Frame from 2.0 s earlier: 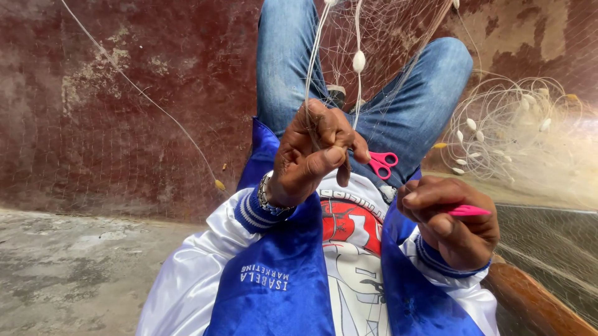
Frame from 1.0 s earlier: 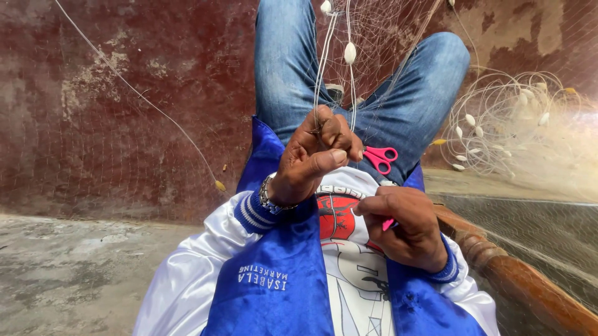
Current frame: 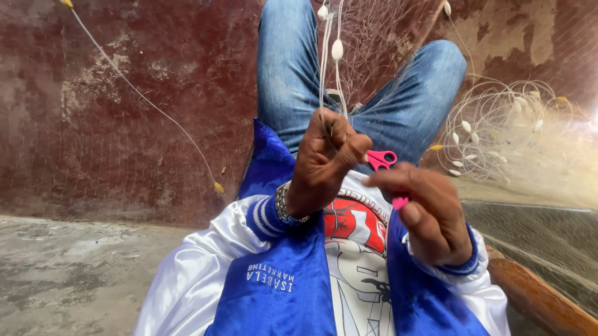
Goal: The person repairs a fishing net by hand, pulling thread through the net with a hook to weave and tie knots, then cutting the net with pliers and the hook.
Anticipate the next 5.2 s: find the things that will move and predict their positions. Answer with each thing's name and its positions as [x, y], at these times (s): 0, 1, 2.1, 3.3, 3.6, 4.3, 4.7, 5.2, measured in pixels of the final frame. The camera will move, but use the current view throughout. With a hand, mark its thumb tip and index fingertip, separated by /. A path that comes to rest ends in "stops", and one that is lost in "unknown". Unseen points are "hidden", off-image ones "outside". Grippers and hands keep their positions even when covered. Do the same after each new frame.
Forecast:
pink netting needle: [400, 202] [378, 145] [406, 184] [382, 145] [370, 136] [333, 149] [339, 154] [348, 158]
pink-handled scissors: [375, 159] [375, 159] [375, 159] hidden hidden hidden [408, 147] [405, 159]
fishing net with white float line: [335, 84] [352, 95] [355, 94] [350, 83] [355, 83] [342, 82] stops
left hand: [368, 139]/[342, 145] [356, 133]/[352, 127] [361, 133]/[362, 125] [373, 145]/[375, 137] [368, 141]/[373, 132] [326, 129]/[333, 128] [330, 136]/[337, 135] [342, 147]/[348, 145]
right hand: [407, 210]/[365, 182] [377, 153]/[385, 128] [415, 198]/[409, 185] [384, 157]/[401, 144] [377, 153]/[395, 150] [356, 157]/[362, 146] [415, 159]/[406, 140] [399, 147]/[397, 153]

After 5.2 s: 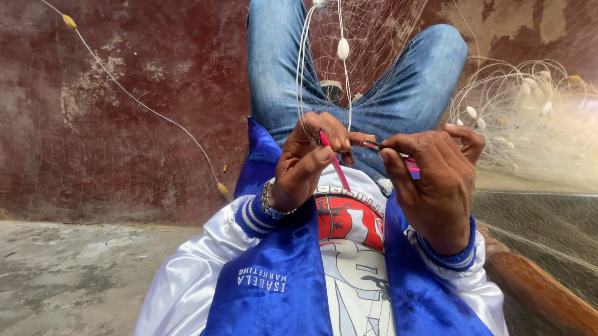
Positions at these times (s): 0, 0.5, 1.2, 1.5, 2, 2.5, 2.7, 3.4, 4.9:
pink netting needle: [335, 161] [337, 162] [340, 160] [338, 159] [340, 160] [340, 159] [341, 159] [322, 141] [320, 133]
pink-handled scissors: [397, 157] [397, 154] [386, 151] [384, 149] [385, 150] [386, 148] [385, 147] [390, 147] [387, 152]
left hand: [328, 149]/[334, 147] [330, 152]/[338, 149] [335, 153]/[343, 149] [334, 153]/[339, 148] [338, 156]/[342, 151] [338, 156]/[340, 151] [340, 156]/[343, 152] [314, 127]/[319, 123] [320, 134]/[334, 129]
right hand: [389, 146]/[388, 151] [385, 143]/[384, 147] [375, 144]/[371, 136] [374, 144]/[370, 134] [373, 140]/[372, 133] [374, 137]/[373, 139] [373, 136]/[373, 137] [379, 136]/[375, 140] [373, 143]/[369, 142]

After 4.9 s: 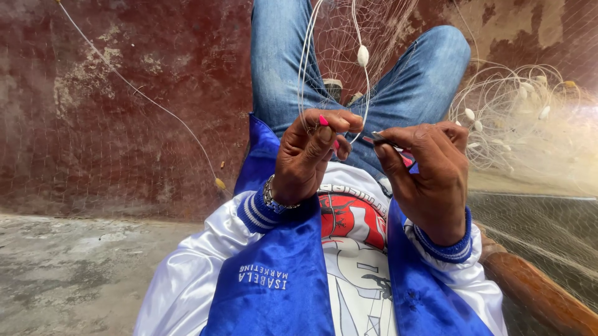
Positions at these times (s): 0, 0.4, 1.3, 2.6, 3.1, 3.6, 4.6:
pink netting needle: [329, 132] [333, 135] [329, 132] [325, 124] [405, 112] [461, 135] [497, 170]
pink-handled scissors: [396, 152] [395, 149] [408, 149] [378, 152] stops
fishing net with white float line: [335, 79] [340, 79] [336, 78] [344, 64] [334, 81] [366, 115] [372, 142]
left hand: [328, 132]/[343, 127] [334, 140]/[348, 142] [327, 131]/[340, 132] [320, 118]/[333, 118] [281, 108]/[302, 87] [286, 88]/[300, 71] [289, 97]/[305, 88]
right hand: [382, 142]/[378, 142] [379, 141]/[378, 139] [398, 145]/[393, 132] [334, 148]/[339, 131] [387, 128]/[387, 119] [440, 127]/[439, 121] [476, 169]/[471, 164]

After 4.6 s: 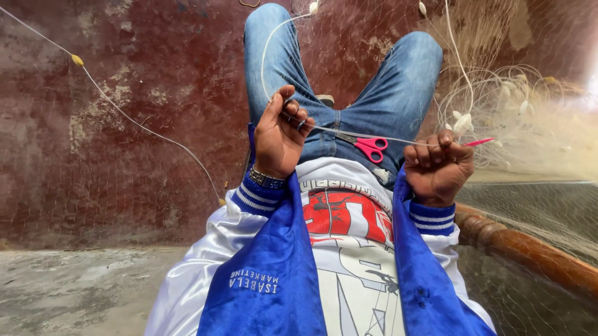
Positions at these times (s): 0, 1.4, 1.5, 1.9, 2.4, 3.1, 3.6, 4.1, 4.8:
pink netting needle: [472, 144] [459, 142] [462, 142] [463, 142] [430, 129] [372, 118] [357, 119] [445, 107] [362, 133]
fishing net with white float line: [355, 131] [359, 148] [359, 148] [359, 143] [328, 81] [326, 77] [328, 77] [339, 86] [335, 85]
left hand: [277, 97]/[291, 89] [302, 101]/[313, 111] [300, 101]/[307, 114] [307, 107]/[307, 115] [324, 118]/[310, 114] [340, 126]/[318, 119] [353, 126]/[326, 120] [338, 126]/[319, 120] [342, 132]/[319, 125]
right hand: [454, 146]/[449, 142] [441, 146]/[437, 142] [442, 146]/[438, 142] [444, 144]/[440, 141] [426, 134]/[428, 124] [377, 136]/[372, 124] [363, 129]/[362, 112] [456, 109]/[445, 99] [349, 138]/[350, 122]

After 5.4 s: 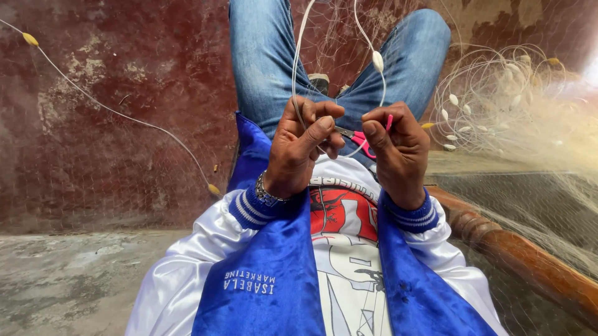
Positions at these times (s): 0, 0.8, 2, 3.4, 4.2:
pink netting needle: [389, 123] [376, 128] [355, 172] [367, 251] [345, 140]
fishing net with white float line: [338, 84] [337, 82] [328, 73] [328, 74] [333, 81]
left hand: [329, 118]/[314, 120] [339, 127]/[314, 123] [342, 128]/[312, 129] [349, 133]/[319, 129] [328, 120]/[329, 131]
right hand: [367, 121]/[366, 117] [356, 127]/[354, 121] [361, 171]/[348, 167] [361, 254]/[341, 240] [347, 143]/[341, 130]

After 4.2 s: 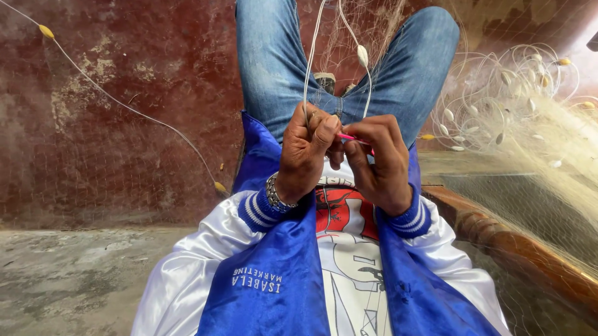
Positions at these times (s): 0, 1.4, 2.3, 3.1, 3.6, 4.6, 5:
pink netting needle: [350, 138] [383, 104] [496, 172] [368, 141] [395, 214] [385, 244] [417, 126]
left hand: [334, 118]/[334, 129] [330, 131]/[307, 125] [328, 136]/[307, 125] [347, 144]/[320, 137] [344, 131]/[325, 135] [360, 146]/[346, 130] [335, 116]/[336, 114]
right hand: [352, 141]/[347, 128] [386, 112]/[377, 106] [512, 189]/[502, 172] [366, 145]/[360, 132] [378, 238]/[376, 232] [364, 241]/[355, 232] [380, 145]/[375, 115]

